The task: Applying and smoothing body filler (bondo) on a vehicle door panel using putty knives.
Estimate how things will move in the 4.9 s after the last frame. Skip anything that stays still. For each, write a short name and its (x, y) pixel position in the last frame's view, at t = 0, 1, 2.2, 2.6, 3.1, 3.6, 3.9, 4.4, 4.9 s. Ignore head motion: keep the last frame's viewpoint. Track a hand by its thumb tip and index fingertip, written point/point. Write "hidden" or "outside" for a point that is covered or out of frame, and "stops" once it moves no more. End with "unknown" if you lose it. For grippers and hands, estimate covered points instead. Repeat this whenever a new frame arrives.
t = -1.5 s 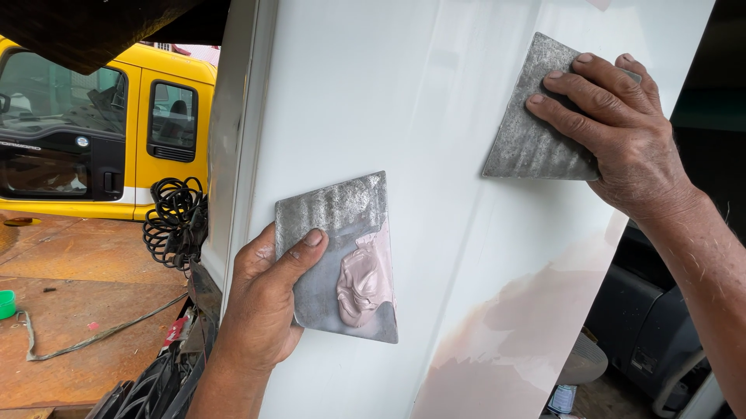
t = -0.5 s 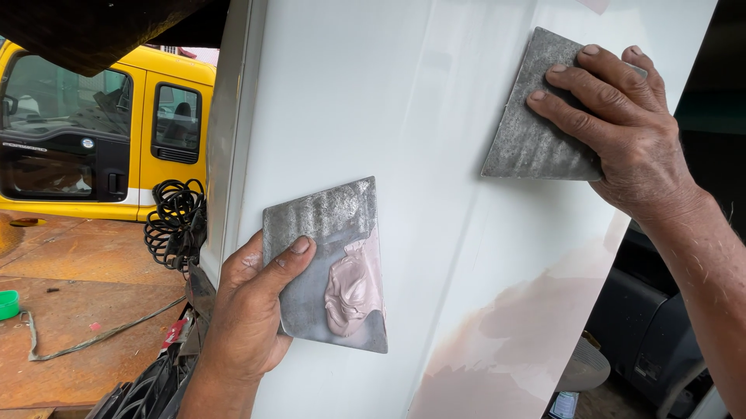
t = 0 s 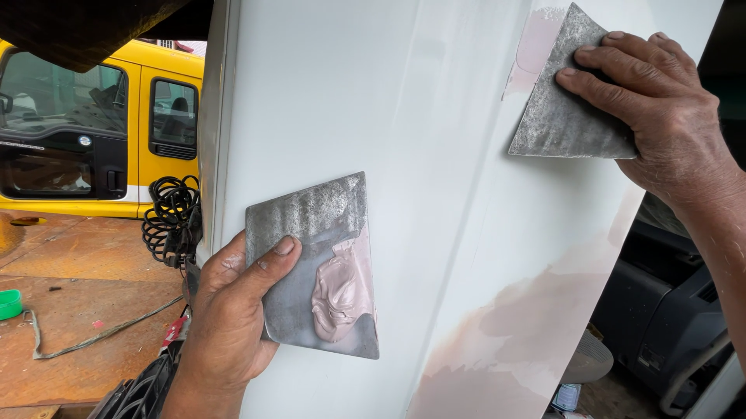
metal putty blade with pink filler blob: (312, 264) (315, 260) (381, 243) (374, 243) (321, 232) (323, 237) (322, 239) (317, 233) (320, 233)
plain metal putty blade: (580, 93) (575, 118) (499, 328) (484, 306) (578, 67) (573, 45) (570, 48) (581, 44) (624, 40)
left hand: (287, 243)/(304, 227) (291, 238)/(308, 224) (363, 217)/(379, 208) (359, 218)/(376, 213) (299, 220)/(314, 200) (303, 223)/(318, 205) (303, 224)/(317, 206) (297, 220)/(311, 204) (299, 220)/(312, 203)
right hand: (584, 139)/(563, 89) (590, 156)/(557, 110) (505, 350)/(465, 308) (498, 337)/(451, 285) (598, 103)/(556, 50) (596, 74)/(553, 27) (592, 78)/(550, 32) (595, 77)/(566, 28) (614, 79)/(614, 21)

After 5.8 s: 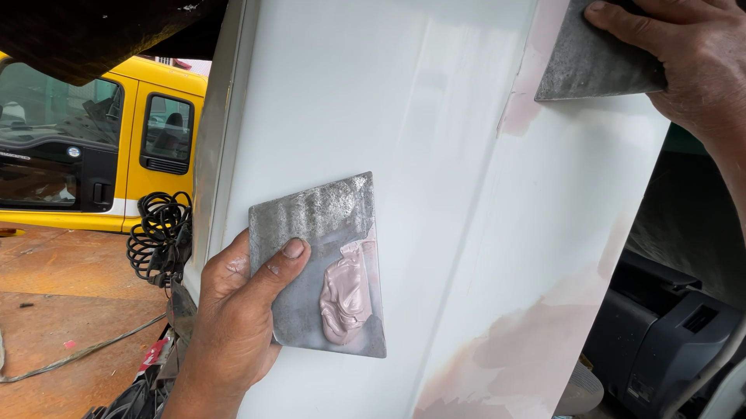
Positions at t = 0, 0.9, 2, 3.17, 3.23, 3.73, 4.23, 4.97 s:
metal putty blade with pink filler blob: (318, 264) (330, 263) (321, 263) (313, 258) (313, 258) (326, 258) (338, 262) (339, 267)
plain metal putty blade: (606, 44) (554, 120) (586, 108) (574, 160) (582, 162) (700, 23) (537, 239) (529, 189)
left hand: (298, 246)/(314, 228) (309, 247)/(323, 229) (300, 249)/(314, 232) (293, 243)/(308, 223) (292, 241)/(307, 224) (306, 240)/(321, 223) (319, 241)/(333, 224) (321, 246)/(337, 227)
right hand: (611, 56)/(604, 21) (576, 143)/(538, 111) (602, 144)/(579, 99) (599, 183)/(561, 151) (608, 187)/(570, 153) (585, 179)/(593, 134) (520, 268)/(511, 225) (523, 212)/(519, 171)

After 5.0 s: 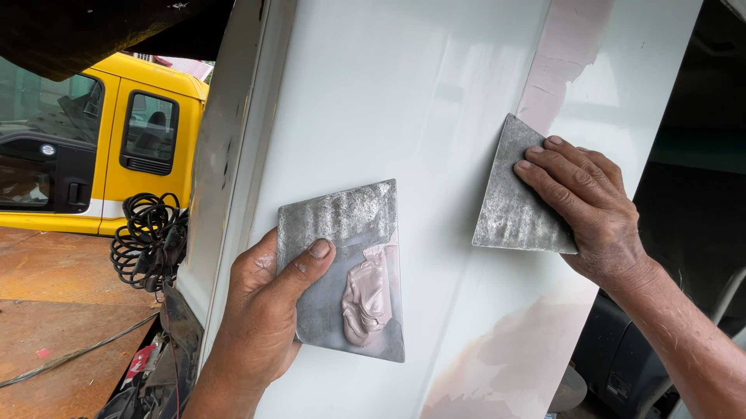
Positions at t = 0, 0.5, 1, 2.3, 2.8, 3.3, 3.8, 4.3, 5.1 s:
metal putty blade with pink filler blob: (343, 269) (347, 269) (347, 249) (349, 245) (351, 250) (358, 249) (485, 356) (516, 309) (508, 291)
plain metal putty blade: (527, 192) (564, 63) hidden (495, 175) (538, 41) (561, 192) (581, 319) (631, 376) (607, 376)
left hand: (325, 248)/(340, 229) (328, 245)/(344, 228) (331, 232)/(344, 219) (331, 232)/(341, 218) (331, 233)/(342, 216) (341, 239)/(349, 224) (463, 315)/(473, 298) (487, 299)/(489, 281) (498, 305)/(500, 288)
right hand: (520, 215)/(518, 175) (578, 71)/(561, 40) (629, 171)/(643, 138) (494, 193)/(501, 155) (569, 64)/(550, 25) unknown

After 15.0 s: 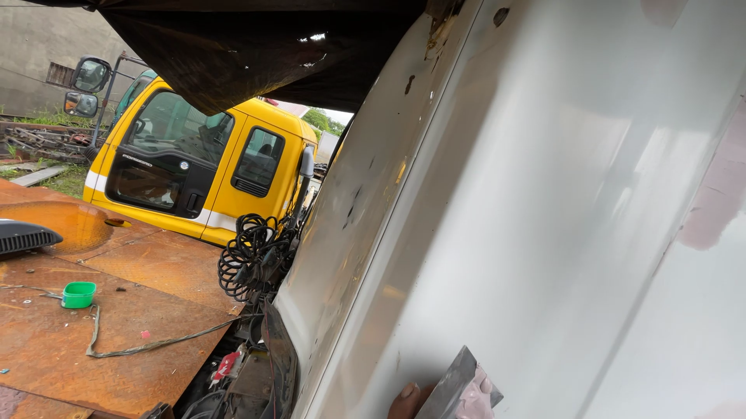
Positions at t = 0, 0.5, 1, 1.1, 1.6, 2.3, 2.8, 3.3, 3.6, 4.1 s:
metal putty blade with pink filler blob: hidden (429, 380) outside outside outside outside outside outside outside outside

